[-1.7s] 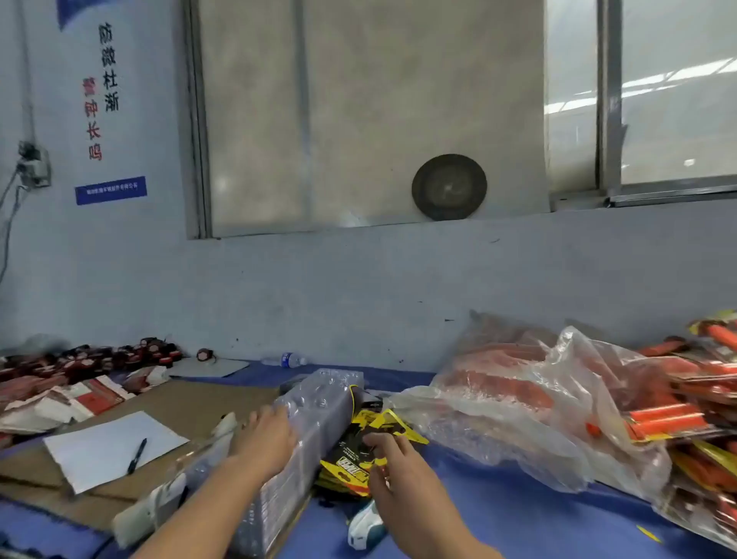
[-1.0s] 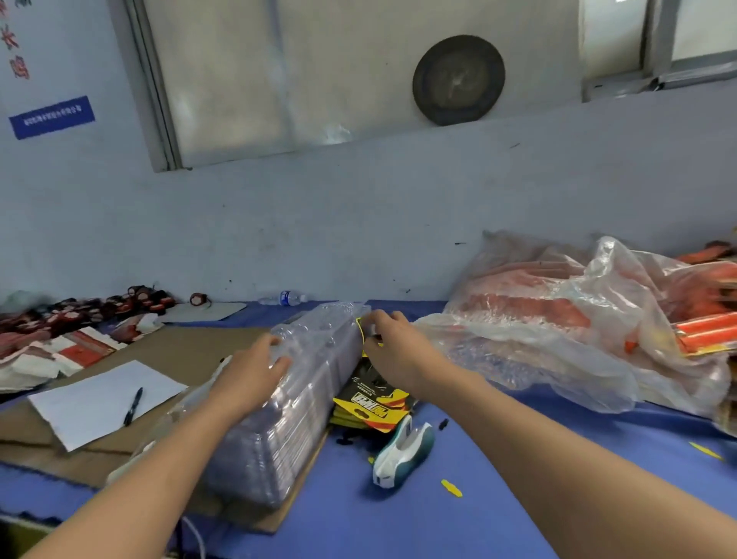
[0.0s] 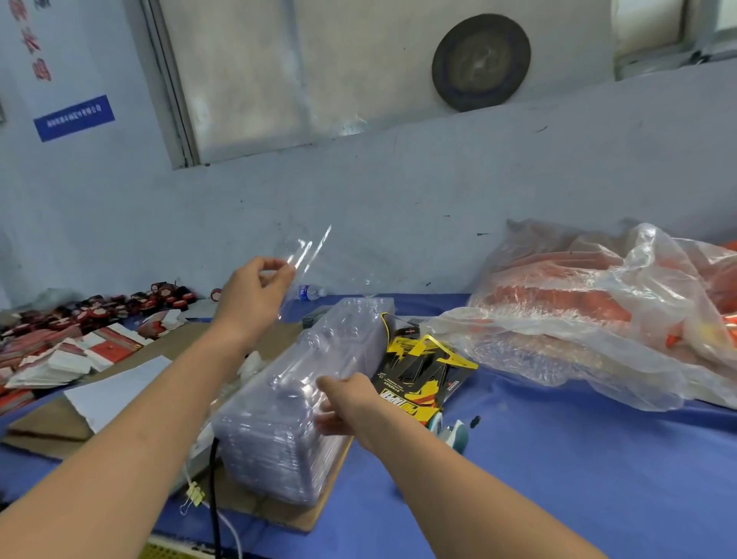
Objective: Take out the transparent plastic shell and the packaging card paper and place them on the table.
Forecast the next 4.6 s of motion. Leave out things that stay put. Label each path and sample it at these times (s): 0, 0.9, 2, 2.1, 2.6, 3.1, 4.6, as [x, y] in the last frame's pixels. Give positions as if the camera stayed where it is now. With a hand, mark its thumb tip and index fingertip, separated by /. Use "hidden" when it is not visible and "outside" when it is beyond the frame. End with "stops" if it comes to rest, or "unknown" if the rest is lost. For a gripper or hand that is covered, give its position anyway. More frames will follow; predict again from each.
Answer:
transparent plastic clamshell: [328, 271] [720, 326] [680, 456] stops
left hand: [292, 262]/[288, 264] [495, 311]/[528, 332] [437, 399]/[425, 389] [424, 406]/[417, 389] [403, 431]/[414, 395] [396, 399]/[401, 393] unknown
right hand: [321, 383]/[326, 396] outside [608, 408]/[595, 377] [601, 407]/[587, 377] [594, 409]/[581, 379] [569, 400]/[557, 371] unknown

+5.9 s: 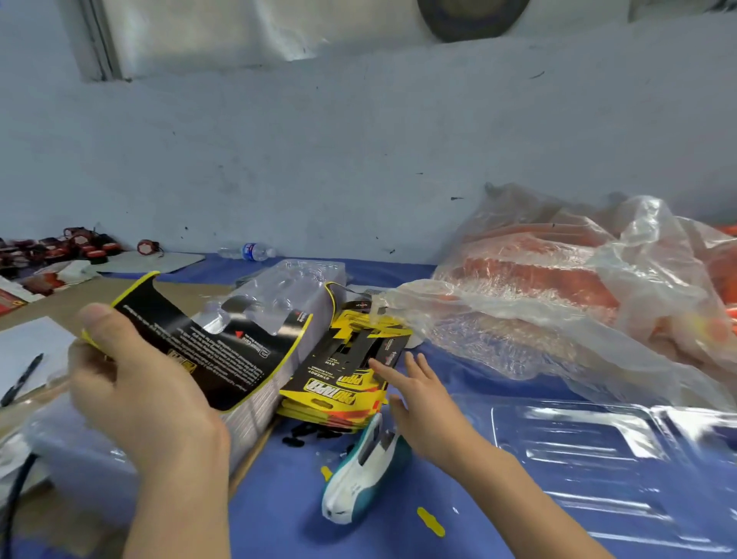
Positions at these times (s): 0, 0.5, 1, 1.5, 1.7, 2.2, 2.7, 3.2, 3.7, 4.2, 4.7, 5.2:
transparent plastic clamshell: [656, 478] [656, 478] [656, 478] [691, 486] [684, 491] [684, 479] [675, 477] [667, 472] stops
black and yellow packaging card: hidden [455, 356] [517, 449] [516, 462] [513, 465] [525, 463] [532, 458] [531, 458] [532, 456] [529, 457] [521, 454] [534, 456]

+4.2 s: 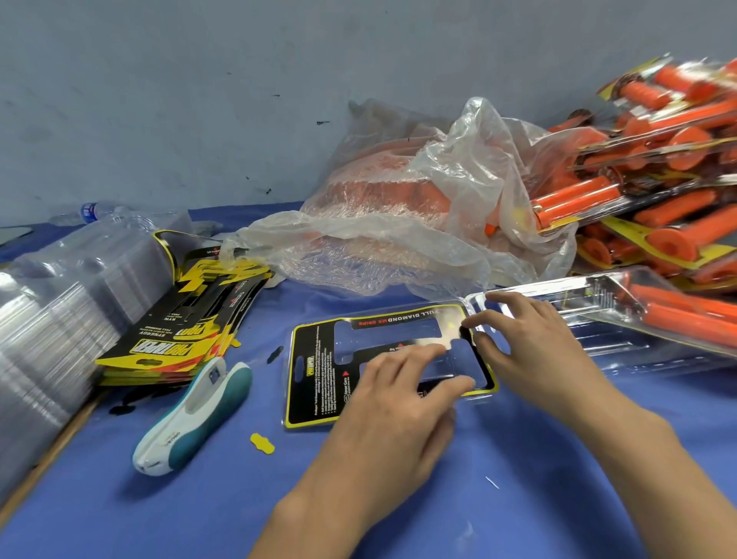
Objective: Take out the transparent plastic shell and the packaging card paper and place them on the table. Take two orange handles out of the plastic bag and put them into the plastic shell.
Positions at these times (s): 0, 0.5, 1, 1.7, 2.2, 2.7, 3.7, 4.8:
transparent plastic clamshell: [484, 346] [484, 344] [482, 343] [512, 345] stops
large translucent plastic bag: [415, 205] [415, 205] [415, 205] [415, 205] [415, 207] [415, 209] [440, 202] [457, 196]
left hand: [444, 412]/[465, 379] [475, 409]/[487, 382] [360, 338]/[367, 310] [449, 231]/[469, 243] unknown
right hand: [478, 335]/[465, 327] [475, 332]/[464, 328] [470, 313]/[454, 306] [482, 258]/[469, 246] [544, 215]/[542, 195] [564, 211]/[568, 193] [633, 204]/[616, 197] [577, 217]/[583, 228]

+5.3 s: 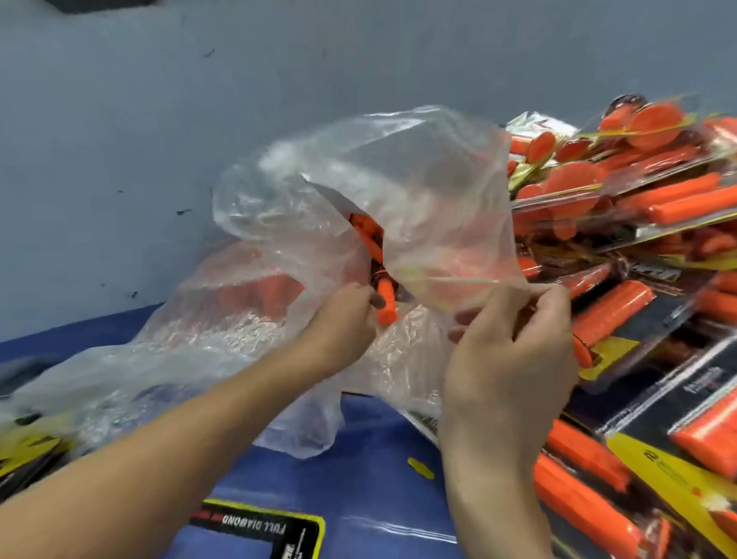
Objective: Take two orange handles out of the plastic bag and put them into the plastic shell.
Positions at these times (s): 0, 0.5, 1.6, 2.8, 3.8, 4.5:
orange handle grip: [386, 300] [382, 284] outside outside outside outside
large translucent plastic bag: [334, 277] [327, 281] [199, 346] [199, 346] [199, 346] [198, 333]
left hand: [368, 305]/[382, 314] [389, 304]/[379, 294] outside outside outside [9, 550]/[27, 546]

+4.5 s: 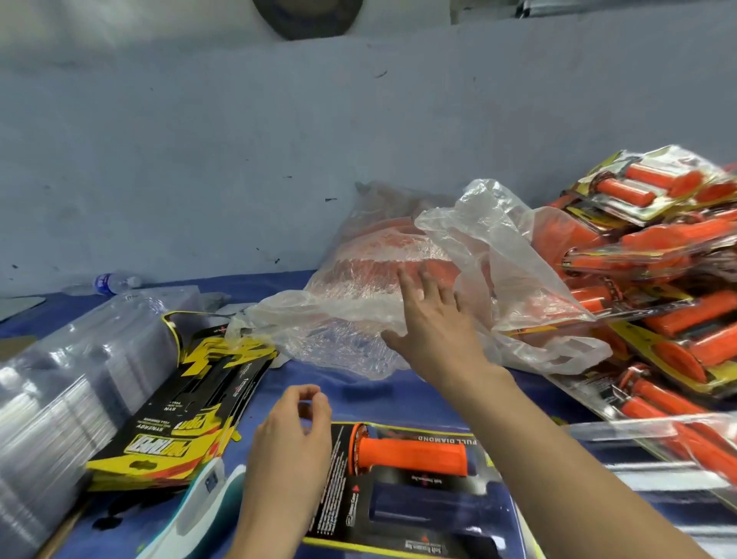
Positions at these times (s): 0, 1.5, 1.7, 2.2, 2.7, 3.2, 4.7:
orange handle grip: hidden [386, 298] [362, 285] [336, 319] [391, 351] [442, 434] [439, 502]
large translucent plastic bag: [420, 282] [437, 273] [433, 271] [429, 280] stops
left hand: [319, 388]/[321, 391] [388, 303]/[389, 289] [358, 289]/[365, 286] [326, 313]/[350, 294] [399, 392]/[410, 342] [437, 453]/[445, 409] [279, 476]/[286, 460]
right hand: [387, 328]/[403, 267] [409, 248]/[411, 258] [395, 241]/[398, 250] [328, 282]/[331, 261] [432, 356]/[427, 339] [555, 356]/[538, 337] [606, 546]/[591, 539]

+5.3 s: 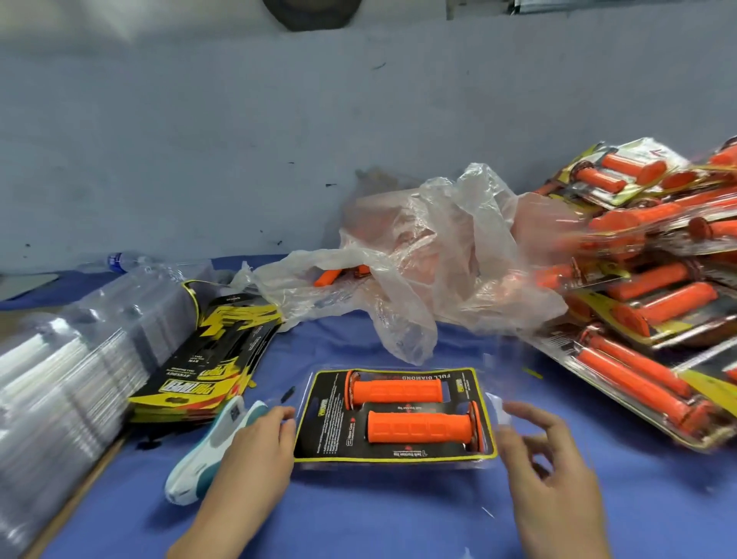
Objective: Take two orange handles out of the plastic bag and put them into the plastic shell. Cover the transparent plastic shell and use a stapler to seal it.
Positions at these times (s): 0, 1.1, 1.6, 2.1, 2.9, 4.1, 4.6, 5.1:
transparent plastic clamshell: [401, 409] [382, 408] [405, 408] [417, 424] [449, 467] [399, 391] [394, 392] [428, 400]
black and yellow packaging card: [394, 415] [381, 408] [405, 410] [415, 425] [452, 469] [395, 396] [394, 396] [425, 402]
orange handle grip: [394, 391] [393, 387] [416, 386] [408, 399] [413, 435] [392, 406] [390, 405] [420, 417]
orange handle grip: [423, 428] [423, 420] [445, 412] [455, 415] [446, 408] [368, 380] [368, 376] [387, 390]
left hand: [289, 415]/[296, 404] [415, 449]/[420, 447] [350, 441]/[344, 446] [346, 462]/[362, 451] [395, 480]/[397, 461] [345, 423]/[332, 427] [334, 434]/[334, 423] [375, 446]/[368, 451]
right hand: [493, 427]/[497, 410] [458, 453]/[447, 450] [490, 425]/[490, 433] [462, 455]/[452, 455] [460, 409]/[452, 385] [479, 441]/[451, 437] [482, 429]/[484, 434] [440, 448]/[419, 447]

